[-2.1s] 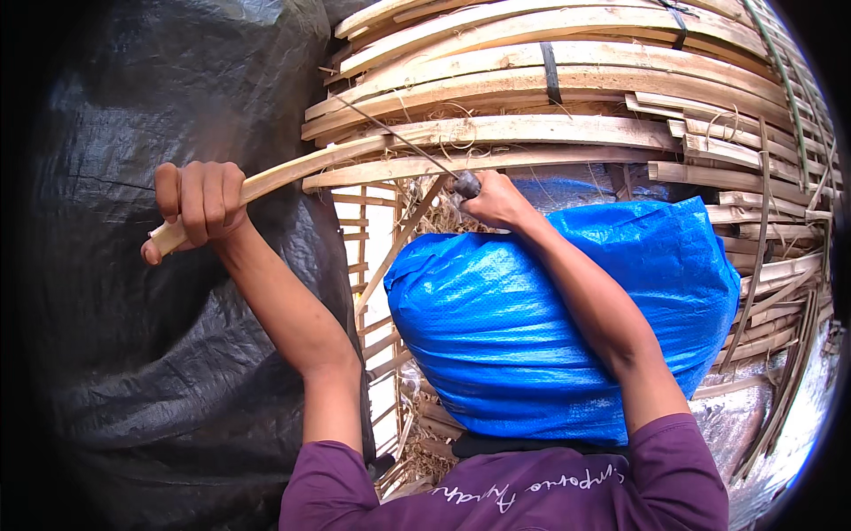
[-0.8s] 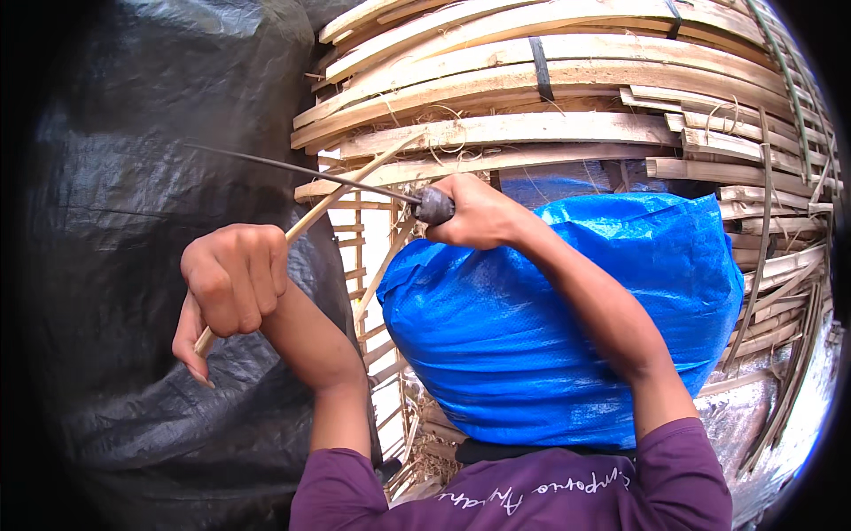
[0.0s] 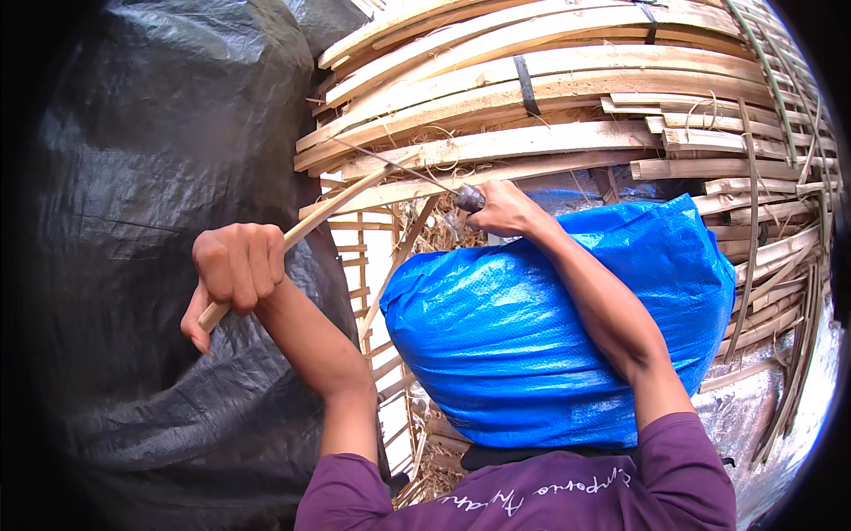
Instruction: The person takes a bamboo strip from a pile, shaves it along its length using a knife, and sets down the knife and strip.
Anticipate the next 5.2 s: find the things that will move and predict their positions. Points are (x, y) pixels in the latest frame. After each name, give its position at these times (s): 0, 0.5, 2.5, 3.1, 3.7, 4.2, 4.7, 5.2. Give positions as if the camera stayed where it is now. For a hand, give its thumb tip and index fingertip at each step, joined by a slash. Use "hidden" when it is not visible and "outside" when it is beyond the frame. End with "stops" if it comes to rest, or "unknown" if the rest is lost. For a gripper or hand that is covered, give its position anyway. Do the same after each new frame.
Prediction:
bamboo strip: (318, 216) (307, 227) (306, 228) (341, 233) (361, 240) (356, 236) (355, 235) (339, 234)
long knife with dark handle: (418, 175) (370, 190) (324, 228) (343, 221) (394, 182) (394, 177) (415, 168) (411, 168)
left hand: (202, 355)/(219, 306) (207, 364)/(221, 326) (200, 365)/(209, 320) (255, 393)/(287, 360) (300, 413)/(313, 371) (278, 410)/(297, 375) (277, 408)/(294, 369) (252, 399)/(272, 369)
right hand: (471, 220)/(470, 212) (441, 229)/(444, 224) (409, 263)/(410, 250) (432, 248)/(435, 233) (456, 225)/(460, 217) (451, 217)/(451, 208) (462, 217)/(468, 215) (456, 222)/(462, 217)

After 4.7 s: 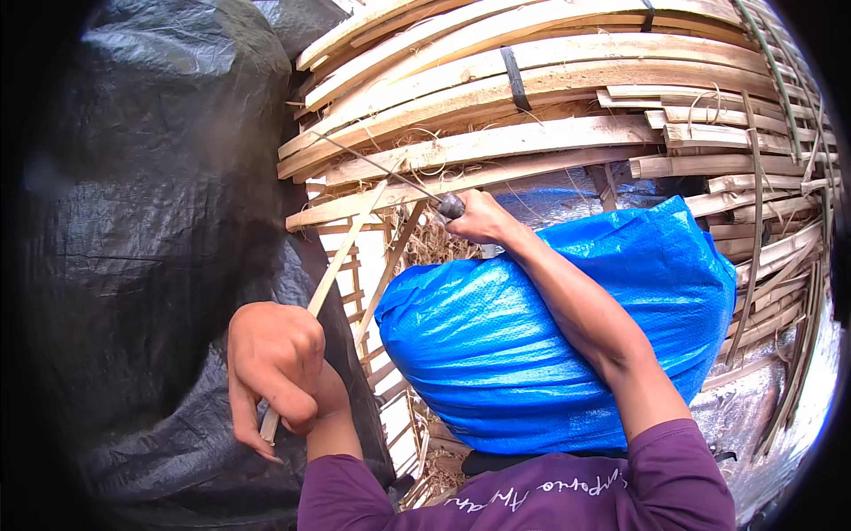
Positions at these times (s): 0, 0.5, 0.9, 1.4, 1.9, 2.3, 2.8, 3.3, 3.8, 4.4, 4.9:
bamboo strip: (332, 271) (316, 268) (262, 236) (239, 214) (257, 239) (254, 235) (255, 227) (254, 224) (241, 221) (243, 222) (253, 229)
long knife with dark handle: (398, 177) (393, 177) (419, 173) (392, 173) (263, 242) (328, 200) (365, 183) (354, 184) (297, 220) (367, 187) (356, 188)
left hand: (272, 454)/(284, 415) (247, 444)/(263, 414) (148, 356)/(168, 305) (116, 263)/(134, 246) (137, 300)/(170, 319) (123, 305)/(163, 320) (124, 289)/(159, 311) (124, 284)/(155, 305) (122, 274)/(143, 270) (119, 287)/(136, 264) (126, 304)/(144, 274)
right hand: (450, 226)/(456, 222) (444, 231)/(450, 224) (463, 222)/(468, 217) (447, 224)/(445, 213) (355, 288)/(351, 272) (398, 253)/(399, 246) (418, 238)/(418, 232) (413, 237)/(410, 230) (378, 264)/(373, 246) (417, 242)/(416, 235) (410, 243)/(416, 241)

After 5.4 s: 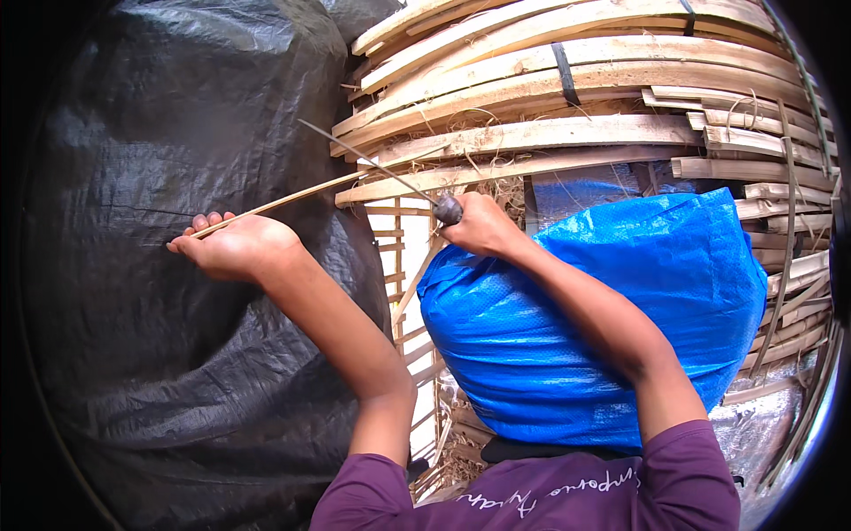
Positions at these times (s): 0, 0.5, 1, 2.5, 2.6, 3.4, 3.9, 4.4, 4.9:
bamboo strip: (308, 192) (302, 196) (309, 204) (324, 223) (324, 223) (333, 206) (322, 201) stops
long knife with dark handle: (392, 175) (345, 199) (398, 182) (390, 178) (409, 169) (440, 163) (468, 163) (461, 161) (450, 163)
left hand: (171, 251)/(194, 226) (170, 254)/(190, 235) (182, 265)/(198, 254) (192, 332)/(251, 326) (191, 331)/(250, 325) (181, 304)/(240, 307) (172, 279)/(229, 293) (177, 291)/(235, 299) (174, 276)/(231, 288)
right hand: (449, 230)/(449, 223) (425, 242)/(426, 233) (459, 229)/(462, 222) (457, 230)/(455, 219) (474, 218)/(474, 210) (489, 213)/(491, 205) (500, 213)/(504, 209) (489, 216)/(496, 216) (485, 217)/(491, 214)

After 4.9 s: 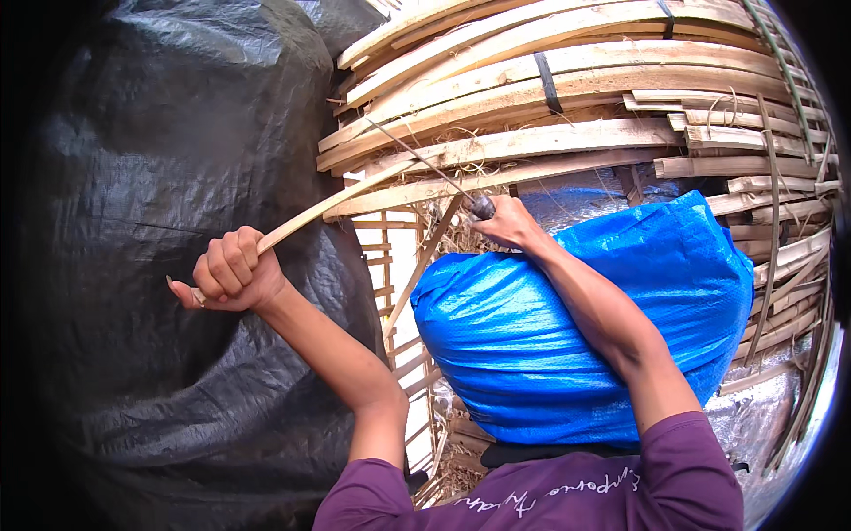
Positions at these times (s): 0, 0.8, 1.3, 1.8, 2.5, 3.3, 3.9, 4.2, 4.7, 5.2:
bamboo strip: (315, 212) (324, 229) (335, 234) (343, 223) (335, 233) (336, 240) (334, 238) (336, 234) (331, 229) (314, 235)
long knife with dark handle: (439, 173) (397, 182) (393, 184) (422, 171) (387, 194) (411, 182) (385, 204) (451, 174) (452, 175) (361, 229)
left hand: (168, 287)/(225, 300) (185, 305)/(246, 319) (201, 343)/(261, 341) (196, 338)/(259, 334) (201, 344)/(261, 341) (209, 356)/(266, 348) (201, 354)/(263, 345) (200, 348)/(262, 343) (192, 339)/(251, 337) (187, 327)/(242, 324)
right hand: (474, 225)/(480, 221) (464, 230)/(471, 224) (462, 230)/(464, 219) (470, 224)/(472, 215) (458, 239)/(460, 231) (466, 229)/(467, 218) (463, 242)/(463, 232) (481, 224)/(490, 219) (478, 228)/(483, 223) (448, 260)/(442, 245)

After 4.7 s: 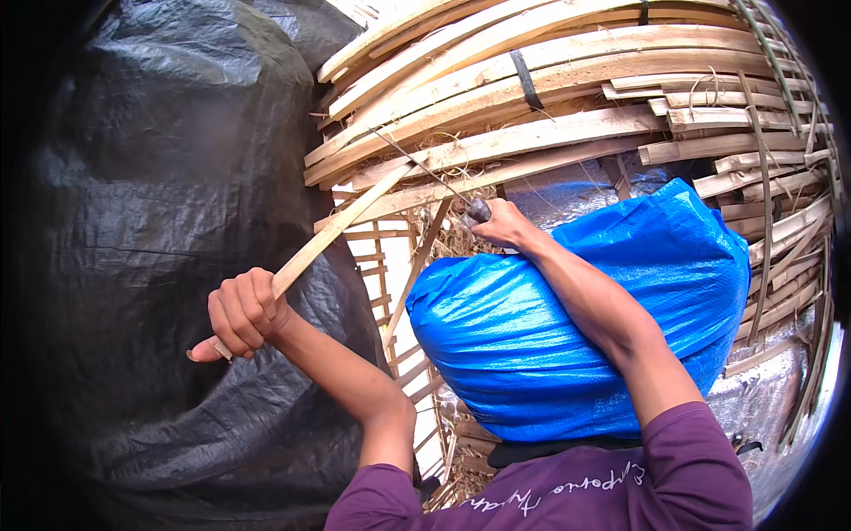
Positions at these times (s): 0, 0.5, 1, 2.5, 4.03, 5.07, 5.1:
bamboo strip: (319, 243) (304, 249) (302, 238) (304, 246) (300, 230) (295, 241) (294, 244)
long knife with dark handle: (439, 179) (351, 240) (376, 208) (422, 186) (335, 238) (406, 194) (402, 195)
left hand: (191, 360)/(248, 354) (185, 348)/(239, 342) (181, 335)/(228, 325) (202, 331)/(231, 332) (183, 320)/(213, 321) (193, 319)/(219, 321) (194, 320)/(220, 322)
right hand: (469, 230)/(473, 225) (440, 265)/(433, 250) (449, 250)/(447, 237) (475, 227)/(476, 221) (423, 263)/(419, 253) (471, 229)/(476, 221) (468, 231)/(472, 223)

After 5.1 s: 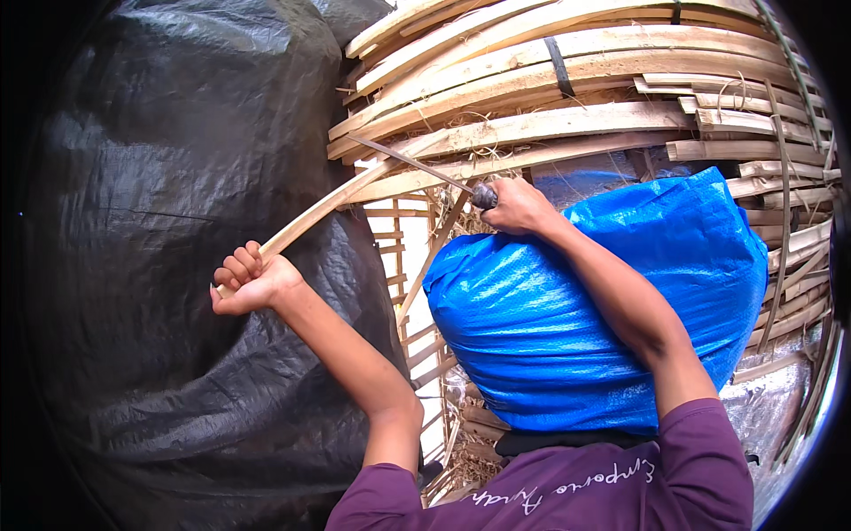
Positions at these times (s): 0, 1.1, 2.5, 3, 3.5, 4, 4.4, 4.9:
bamboo strip: (319, 210) (325, 200) (318, 190) (335, 198) (271, 357) (292, 407) (277, 327) (530, 82)
long knife with dark handle: (431, 170) (444, 168) (388, 185) (475, 160) (470, 120) hidden (799, 393) (750, 408)
left hand: (208, 283)/(236, 286) (200, 275)/(227, 270) (191, 266)/(215, 237) (218, 279)/(241, 257) (235, 466)/(242, 448) (269, 494)/(275, 470) (167, 433)/(199, 425) (544, 83)/(532, 58)
right hand: (496, 211)/(499, 203) (494, 215)/(497, 209) (467, 223)/(472, 217) (511, 200)/(521, 198) (492, 170)/(503, 177) (810, 175)/(813, 197) (767, 411)/(763, 420) (714, 429)/(720, 434)

